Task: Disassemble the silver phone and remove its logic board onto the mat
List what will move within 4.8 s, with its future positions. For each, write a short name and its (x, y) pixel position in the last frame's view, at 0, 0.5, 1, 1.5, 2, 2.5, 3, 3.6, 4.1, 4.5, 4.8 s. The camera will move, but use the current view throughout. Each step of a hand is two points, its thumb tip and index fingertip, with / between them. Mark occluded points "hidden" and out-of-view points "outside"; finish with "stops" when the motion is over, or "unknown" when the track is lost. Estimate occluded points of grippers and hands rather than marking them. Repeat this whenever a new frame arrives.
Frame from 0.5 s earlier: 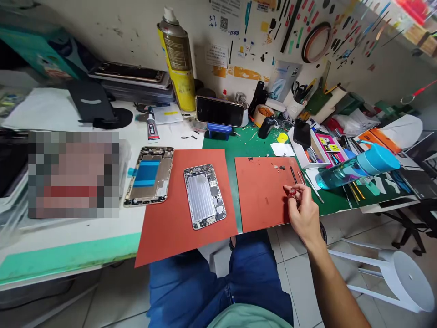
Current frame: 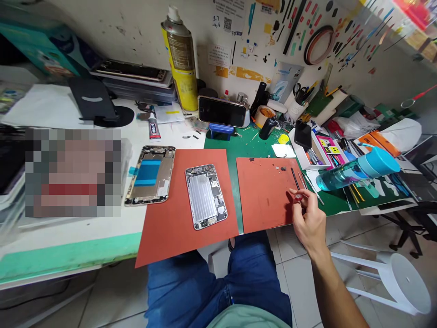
silver precision screwdriver with red cap: (299, 199) (314, 213) (266, 213) (234, 214) (231, 214) (221, 213) stops
right hand: (296, 200)/(295, 193) (309, 202)/(322, 189) (257, 216)/(271, 200) (230, 214)/(233, 203) (222, 213)/(227, 209) (217, 218)/(222, 216) (219, 216)/(217, 213) stops

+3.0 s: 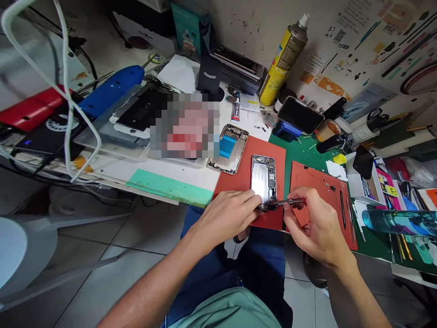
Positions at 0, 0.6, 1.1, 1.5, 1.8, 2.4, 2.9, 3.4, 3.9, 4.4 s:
left hand: (255, 208)/(252, 211) (256, 207)/(253, 210) (257, 209)/(260, 204) (257, 209)/(262, 202) stops

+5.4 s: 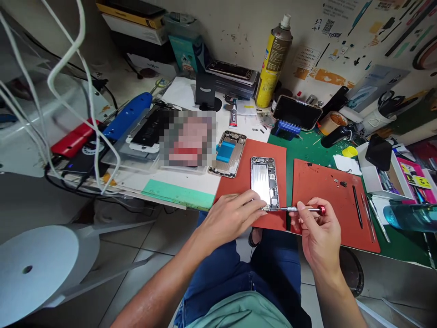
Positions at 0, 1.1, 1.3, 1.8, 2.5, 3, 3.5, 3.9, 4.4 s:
silver precision screwdriver with red cap: (298, 210) (407, 295) (406, 294) (401, 290) (406, 291) (341, 242) (306, 212) (307, 212) (300, 211)
left hand: (263, 212)/(265, 207) (345, 212)/(339, 215) (339, 209)/(333, 212) (339, 213)/(329, 209) (336, 217)/(341, 210) (249, 198)/(268, 197) (245, 203)/(261, 205) stops
right hand: (301, 205)/(310, 205) (410, 294)/(430, 305) (408, 291)/(427, 302) (401, 285)/(418, 295) (412, 291)/(430, 297) (330, 240)/(351, 238) (303, 212)/(312, 208) (303, 212)/(312, 208) (299, 212)/(301, 208)

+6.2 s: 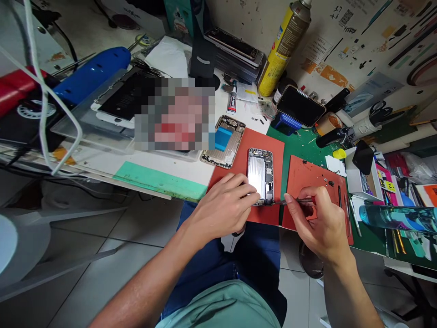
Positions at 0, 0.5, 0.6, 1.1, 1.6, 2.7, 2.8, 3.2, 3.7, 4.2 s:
silver precision screwdriver with red cap: (295, 201) (293, 201) (293, 202) (294, 202) (293, 202) (314, 208) (317, 210) (319, 222) (354, 264) (352, 268)
left hand: (249, 201)/(258, 201) (255, 211)/(259, 208) (254, 212)/(259, 208) (254, 212)/(259, 209) (253, 212)/(260, 208) (253, 210)/(270, 205) (255, 209)/(270, 204) (290, 219)/(292, 219) (338, 217)/(333, 218) (335, 208)/(327, 211)
right hand: (291, 201)/(299, 205) (291, 200)/(296, 203) (291, 201)/(295, 202) (291, 201)/(296, 202) (291, 203)/(296, 202) (310, 204)/(321, 203) (316, 205)/(327, 206) (327, 215)/(329, 217) (364, 260)/(359, 263) (362, 265)/(354, 266)

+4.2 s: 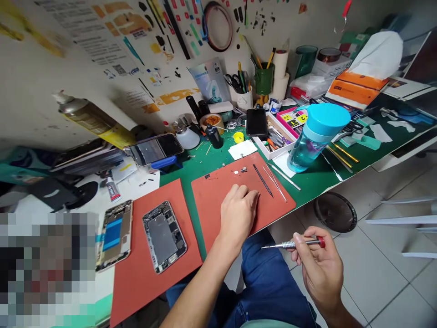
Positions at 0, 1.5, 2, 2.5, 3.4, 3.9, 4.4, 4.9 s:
opened silver phone with logic board: (165, 236) (165, 236) (165, 236) (167, 237) (175, 242) (155, 239) (163, 237) (163, 236)
right hand: (295, 236)/(304, 236) (329, 172)/(326, 167) (206, 247)/(214, 234) (153, 256)/(181, 242) (200, 258)/(204, 253) (283, 195)/(285, 199) unknown

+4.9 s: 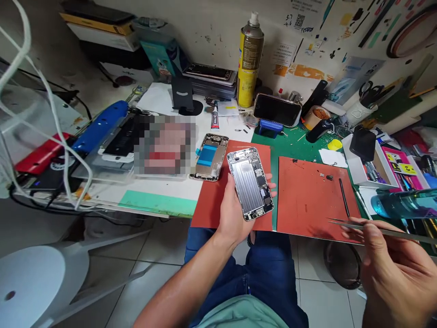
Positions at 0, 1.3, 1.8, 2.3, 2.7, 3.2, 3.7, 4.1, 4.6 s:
long metal tweezers: hidden (302, 227) (303, 229) (301, 229) (300, 228) (299, 229) (300, 229) (300, 225) (358, 214)

